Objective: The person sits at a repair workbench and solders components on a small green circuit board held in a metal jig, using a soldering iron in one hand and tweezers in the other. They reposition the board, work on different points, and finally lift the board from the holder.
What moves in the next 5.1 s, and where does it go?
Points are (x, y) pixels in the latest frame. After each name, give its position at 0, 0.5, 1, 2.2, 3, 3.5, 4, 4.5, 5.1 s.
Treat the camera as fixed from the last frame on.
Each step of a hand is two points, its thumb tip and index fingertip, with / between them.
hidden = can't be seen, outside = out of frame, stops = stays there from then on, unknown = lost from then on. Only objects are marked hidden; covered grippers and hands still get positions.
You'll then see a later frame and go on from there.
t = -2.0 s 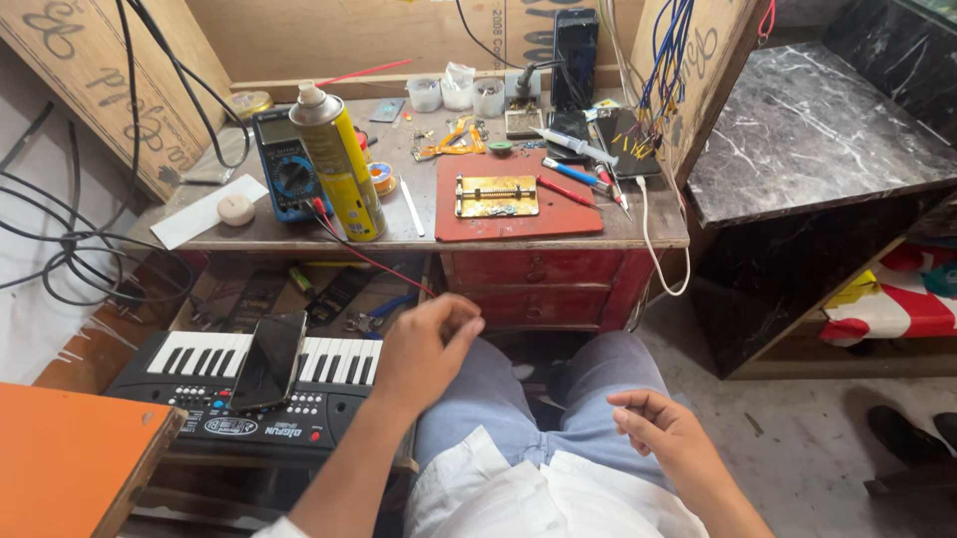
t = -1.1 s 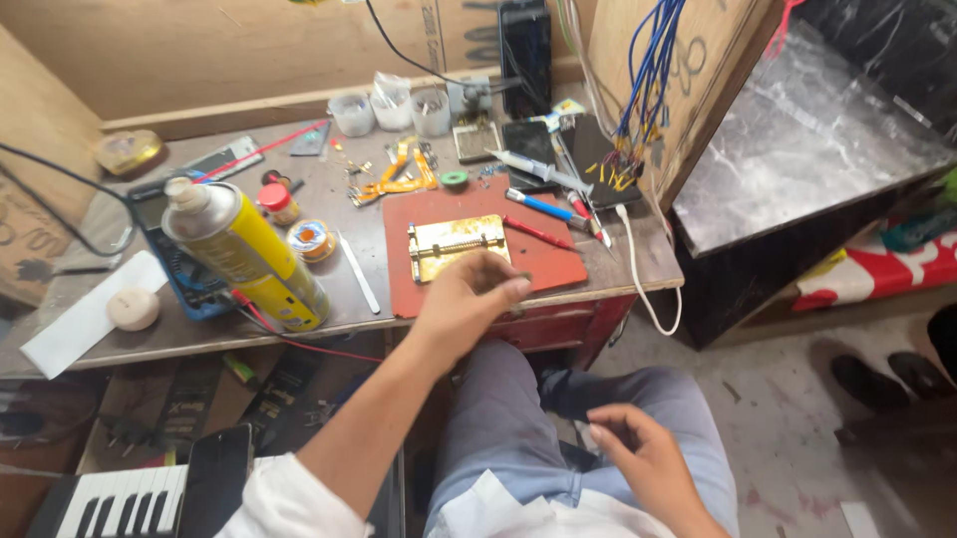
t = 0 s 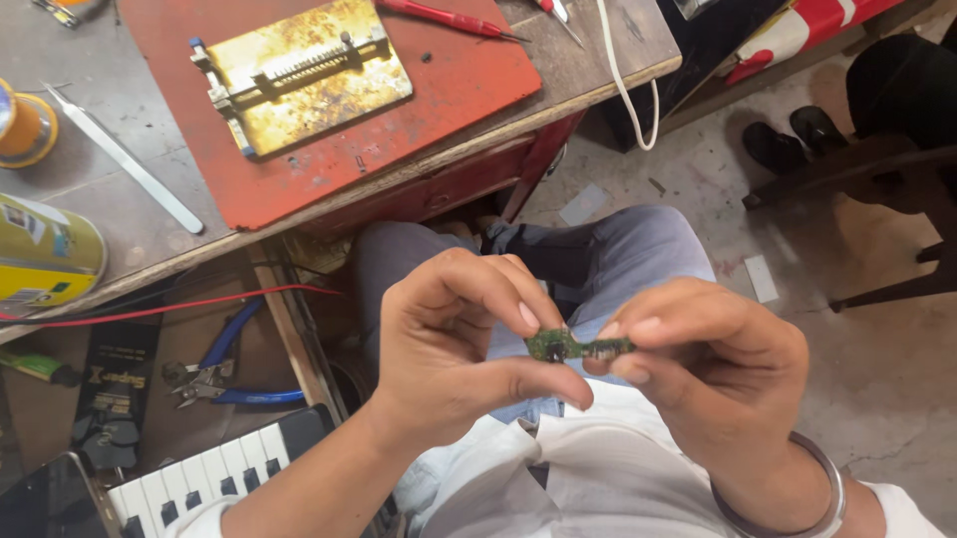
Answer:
small green circuit board: (579, 347) (600, 380) (574, 353) (540, 315) (545, 305) (520, 246) (279, 129) (251, 126) (260, 151)
left hand: (568, 396)/(513, 338) (583, 452)/(526, 362) (565, 425)/(509, 348) (538, 352)/(480, 324) (552, 347)/(493, 297) (500, 245)/(477, 222) (314, 125)/(293, 76) (278, 119)/(257, 82) (260, 123)/(224, 74)
right hand: (628, 367)/(646, 337) (660, 396)/(675, 357) (631, 371)/(650, 336) (587, 329)/(601, 300) (587, 309)/(591, 280) (558, 253)/(575, 222) (561, 242)/(571, 183) outside outside

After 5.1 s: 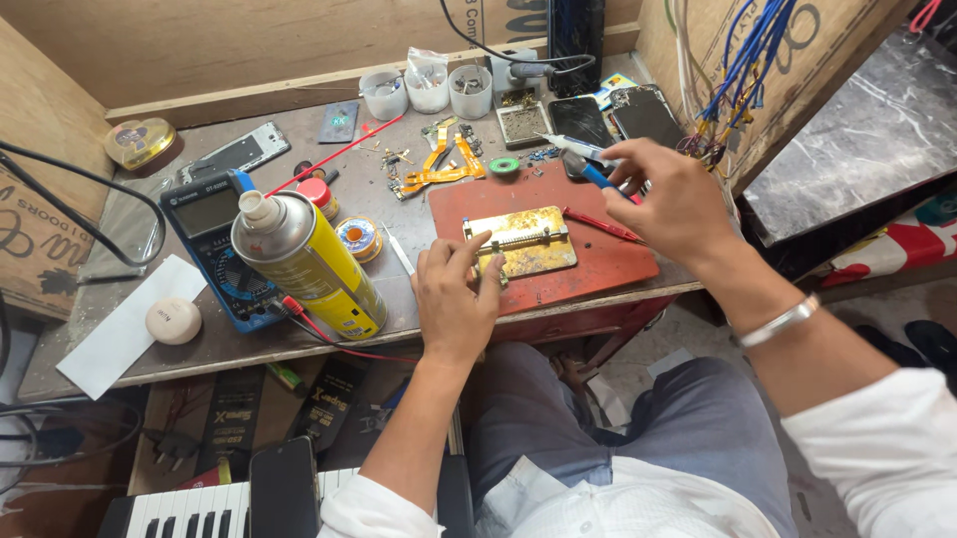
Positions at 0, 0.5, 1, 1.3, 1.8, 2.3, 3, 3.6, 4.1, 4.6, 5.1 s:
blue-handled cleaning brush: (598, 178) (587, 247) (586, 258) (587, 270) (588, 247) (499, 109) (485, 102) (484, 105) (488, 103) (486, 108) (575, 247)
left hand: (499, 263)/(490, 236) (507, 286)/(498, 241) (507, 282)/(500, 250) (504, 278)/(497, 258) (483, 256)/(474, 249) (331, 213)/(241, 169) (328, 206)/(262, 174) (331, 208)/(265, 174) (331, 206)/(266, 173) (327, 207)/(257, 176) (444, 243)/(431, 239)
right hand: (611, 194)/(611, 159) (605, 248)/(602, 231) (607, 257)/(603, 254) (604, 270)/(602, 268) (608, 239)/(588, 240) (488, 107)/(475, 109) (468, 100)/(459, 107) (469, 103)/(459, 108) (472, 101)/(463, 108) (475, 109)/(460, 114) (551, 249)/(552, 239)

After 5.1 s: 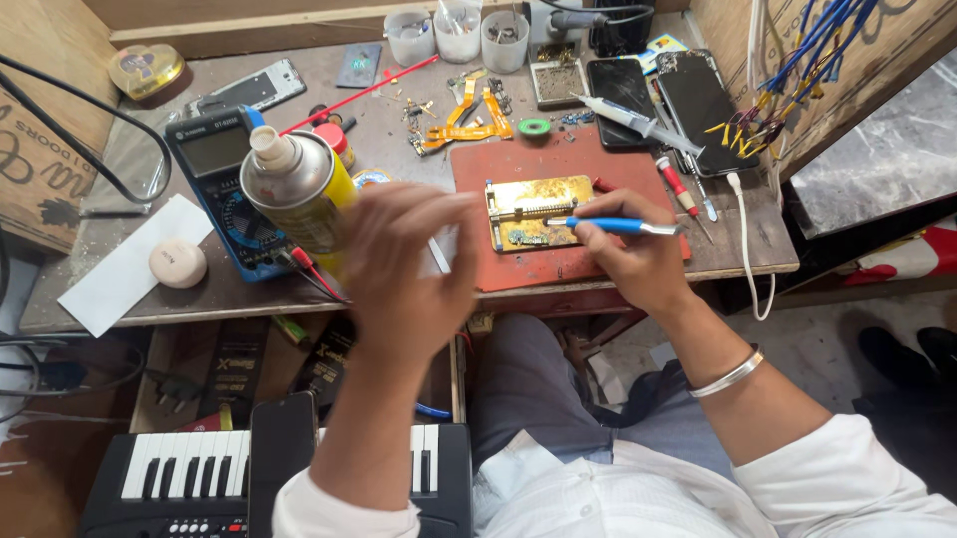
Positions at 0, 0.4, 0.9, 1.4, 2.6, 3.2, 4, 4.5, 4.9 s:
blue-handled cleaning brush: (610, 226) (591, 247) (591, 252) (589, 248) (582, 266) (580, 262) (589, 250) (604, 253) (607, 257)
left hand: (474, 211)/(462, 205) (516, 242)/(527, 218) (522, 255)/(516, 231) (527, 257)/(517, 232) (524, 260)/(509, 237) stops
right hand: (581, 226)/(582, 215) (565, 249)/(566, 238) (564, 250)/(570, 234) (561, 250)/(564, 233) (561, 255)/(565, 239) (559, 258)/(559, 240) (562, 254)/(563, 236) (576, 254)/(573, 241) (577, 259)/(575, 249)

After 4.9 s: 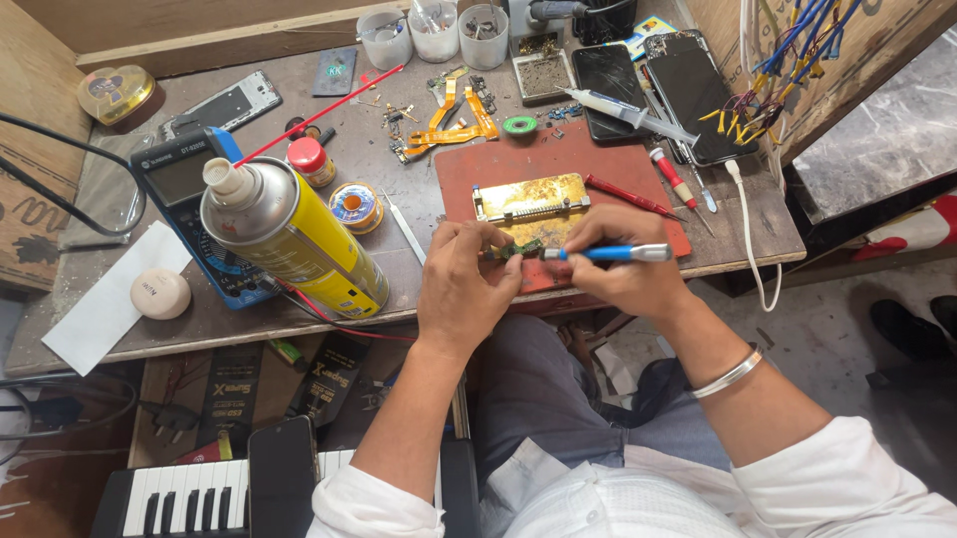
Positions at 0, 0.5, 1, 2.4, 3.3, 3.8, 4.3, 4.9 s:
blue-handled cleaning brush: (606, 254) (600, 252) (595, 251) (591, 256) (596, 249) (591, 254) (590, 259) (586, 261)

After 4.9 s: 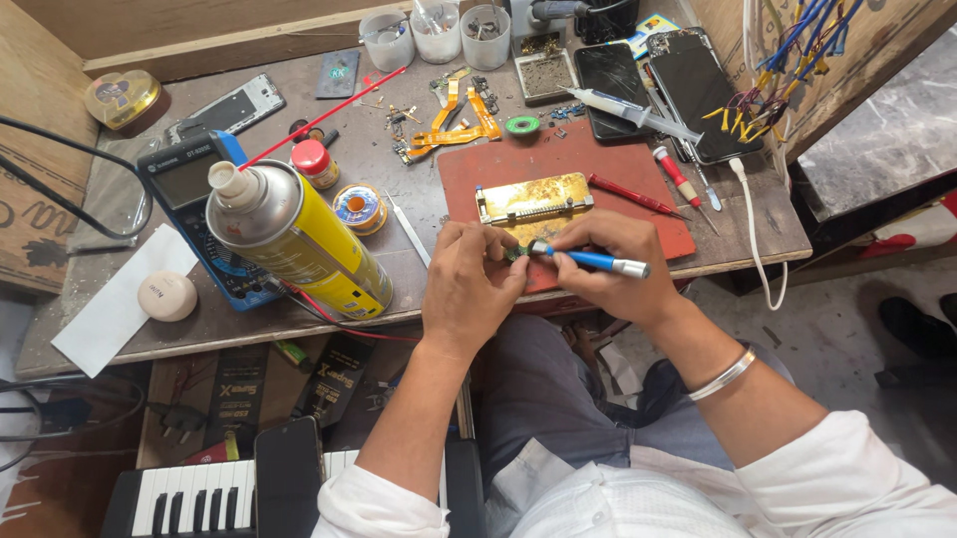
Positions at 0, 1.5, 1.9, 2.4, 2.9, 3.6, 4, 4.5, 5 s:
blue-handled cleaning brush: (589, 260) (587, 259) (589, 254) (590, 249) (591, 255) (601, 248) stops

